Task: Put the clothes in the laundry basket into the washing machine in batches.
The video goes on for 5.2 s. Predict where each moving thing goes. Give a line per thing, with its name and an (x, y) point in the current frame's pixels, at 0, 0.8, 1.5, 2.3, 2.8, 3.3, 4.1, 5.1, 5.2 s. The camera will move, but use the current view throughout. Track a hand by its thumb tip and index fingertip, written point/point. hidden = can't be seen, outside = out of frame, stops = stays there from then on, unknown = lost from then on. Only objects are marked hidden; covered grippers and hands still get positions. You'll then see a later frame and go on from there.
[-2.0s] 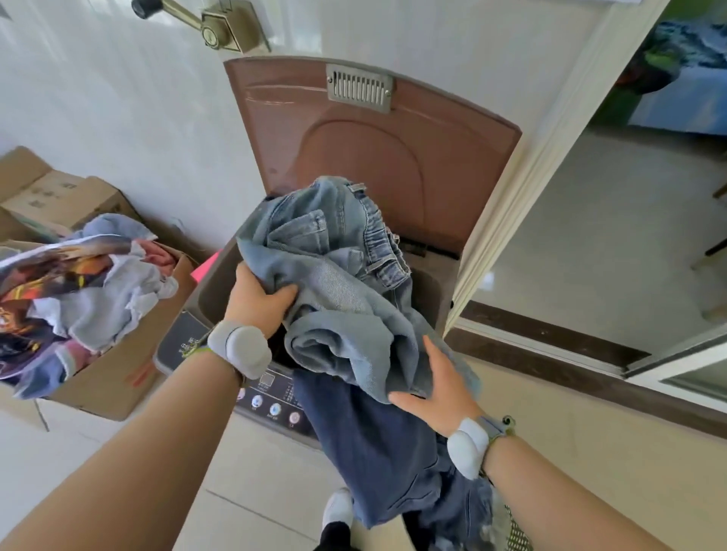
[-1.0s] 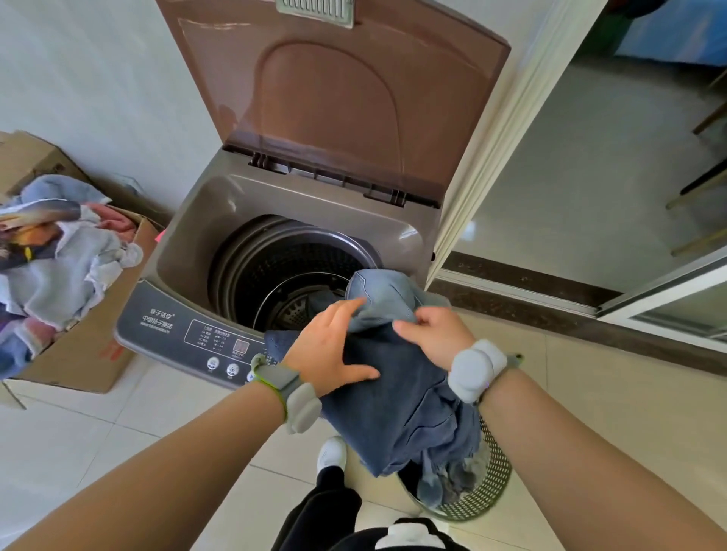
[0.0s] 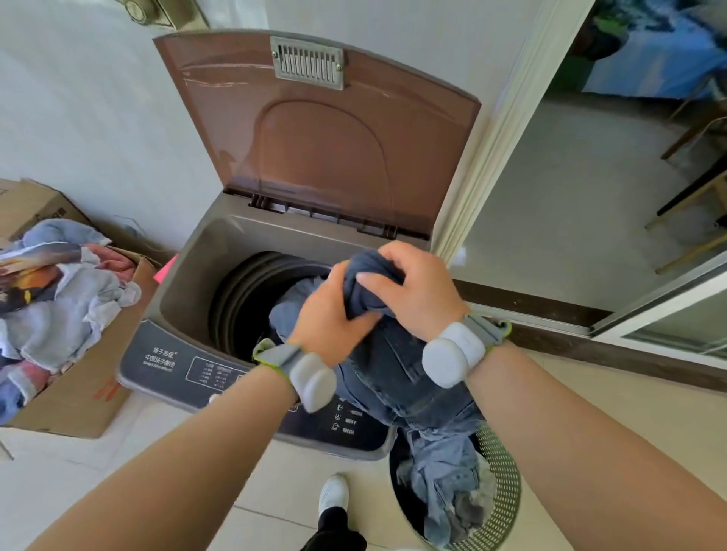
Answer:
faded grey-blue jeans: (379, 303) (383, 328) (383, 327) (296, 324) stops
dark slate-blue jeans: (381, 347) (247, 232) (286, 311) hidden hidden hidden hidden hidden hidden
light blue jeans: (443, 477) (443, 477) (443, 477) (443, 477) (443, 477) (443, 477) (472, 441) (490, 446) (501, 447)
grey garment: (466, 511) (466, 511) (466, 511) (466, 511) (466, 511) (466, 511) hidden (416, 465) (422, 462)
left hand: (386, 317)/(367, 261) (159, 189)/(134, 174) (337, 342)/(326, 302) (356, 339)/(354, 312) (491, 438)/(485, 412) (435, 460)/(428, 440) (442, 464)/(438, 445) (418, 484)/(406, 478) (426, 473)/(418, 471)
right hand: (362, 271)/(369, 268) (316, 182)/(309, 165) (405, 330)/(416, 339) (399, 344)/(393, 322) (535, 466)/(532, 438) (470, 462)/(480, 448) (457, 481)/(462, 470) (477, 501)/(480, 466) (492, 505)/(492, 471)

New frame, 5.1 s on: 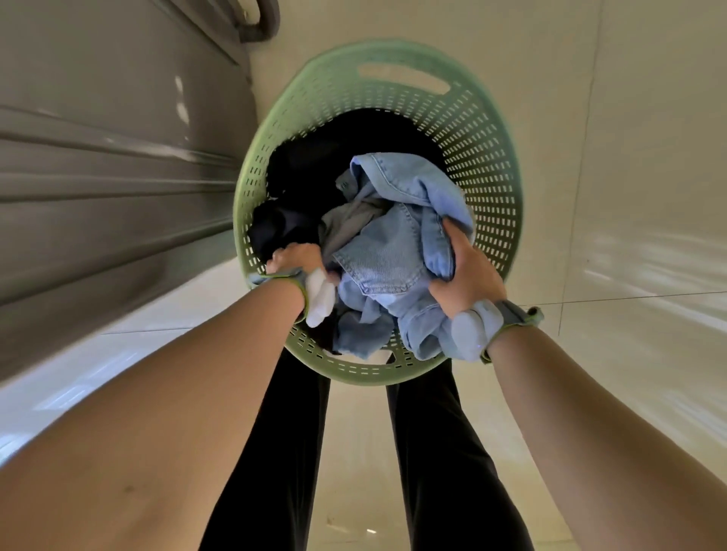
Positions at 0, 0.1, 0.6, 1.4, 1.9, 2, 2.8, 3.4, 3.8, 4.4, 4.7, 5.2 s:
light blue jeans: (403, 244) (418, 251) (523, 274) hidden hidden hidden hidden hidden hidden hidden hidden hidden
grey garment: (344, 225) (343, 226) (236, 205) hidden hidden hidden hidden hidden hidden hidden hidden hidden
black garment: (312, 176) (312, 176) (312, 176) (312, 176) (312, 176) (312, 176) (312, 176) (312, 176) (312, 176) (312, 176) (312, 176) (336, 234)
white garment: (353, 239) (353, 239) (353, 239) (353, 239) (353, 239) (353, 239) (353, 239) (353, 239) (353, 239) (353, 239) (353, 239) (406, 232)
right hand: (433, 281)/(441, 215) (459, 289)/(465, 222) unknown

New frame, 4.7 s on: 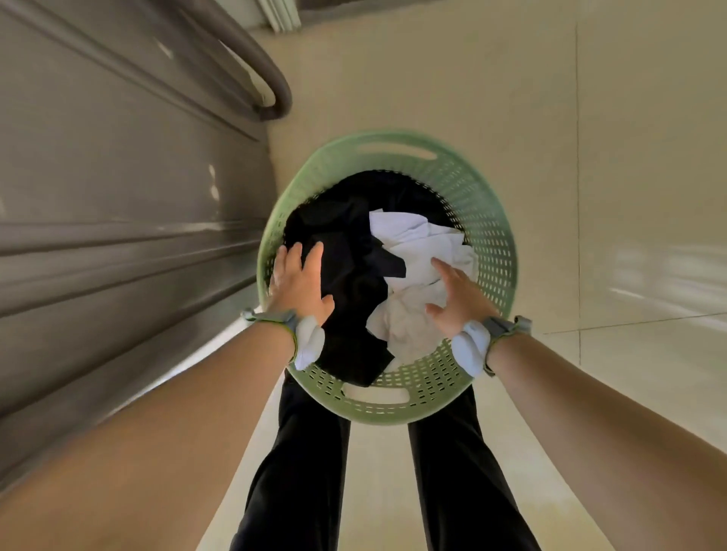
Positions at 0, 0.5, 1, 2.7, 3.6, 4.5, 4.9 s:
black garment: (346, 284) (346, 281) (364, 270) hidden hidden hidden hidden
white garment: (415, 284) (412, 291) (411, 308) outside hidden hidden hidden
left hand: (327, 294)/(314, 241) (338, 290)/(329, 267) (357, 284)/(337, 276) unknown
right hand: (426, 303)/(433, 256) (409, 281)/(431, 237) (421, 302)/(424, 294) outside unknown

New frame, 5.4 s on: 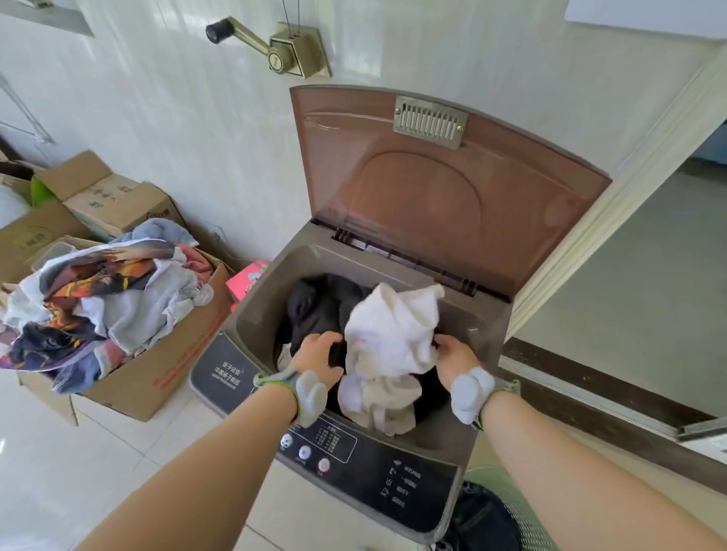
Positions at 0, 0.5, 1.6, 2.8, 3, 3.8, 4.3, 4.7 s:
black garment: (324, 312) (359, 377) stops
white garment: (390, 347) (375, 374) stops
dark navy jeans: (483, 520) (483, 520) (483, 520) (479, 535) (478, 534) (485, 530) (503, 530) (556, 526)
left hand: (344, 367)/(340, 339) (447, 387)/(448, 354) outside/(455, 523) (440, 524)/(437, 504) (440, 524)/(439, 503) (504, 541)/(479, 539) (502, 544)/outside (554, 516)/(546, 502)
right hand: (432, 349)/(429, 340) (494, 405)/(495, 374) outside outside outside outside outside/(554, 550) outside

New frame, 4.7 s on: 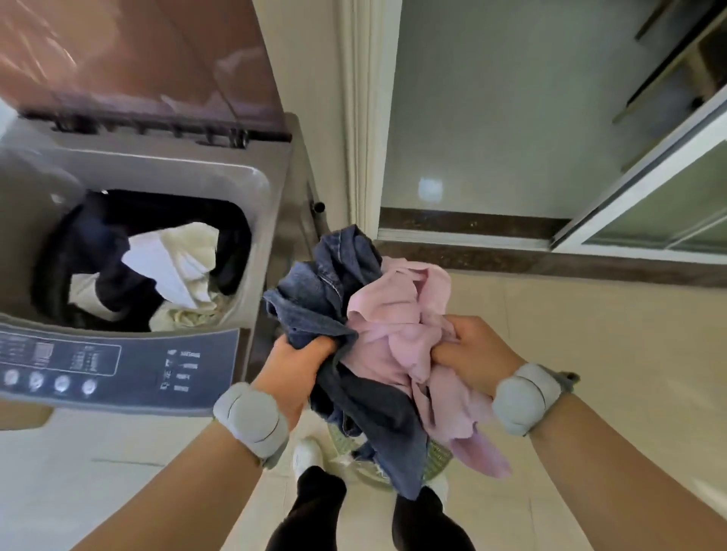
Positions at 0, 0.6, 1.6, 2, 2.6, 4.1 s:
dark navy jeans: (341, 341) outside (68, 231) (155, 279) (169, 295) hidden
pink garment: (415, 347) (29, 137) (152, 249) (210, 246) (231, 277) hidden
left hand: (340, 333)/(338, 324) outside (72, 230)/(10, 191) (144, 296)/(158, 265) (156, 278)/(174, 274) (376, 396)/(366, 371)
right hand: (425, 350)/(424, 355) (95, 12)/outside (171, 260)/(172, 210) (163, 308)/(162, 249) (190, 284)/(204, 265) (427, 400)/(435, 373)

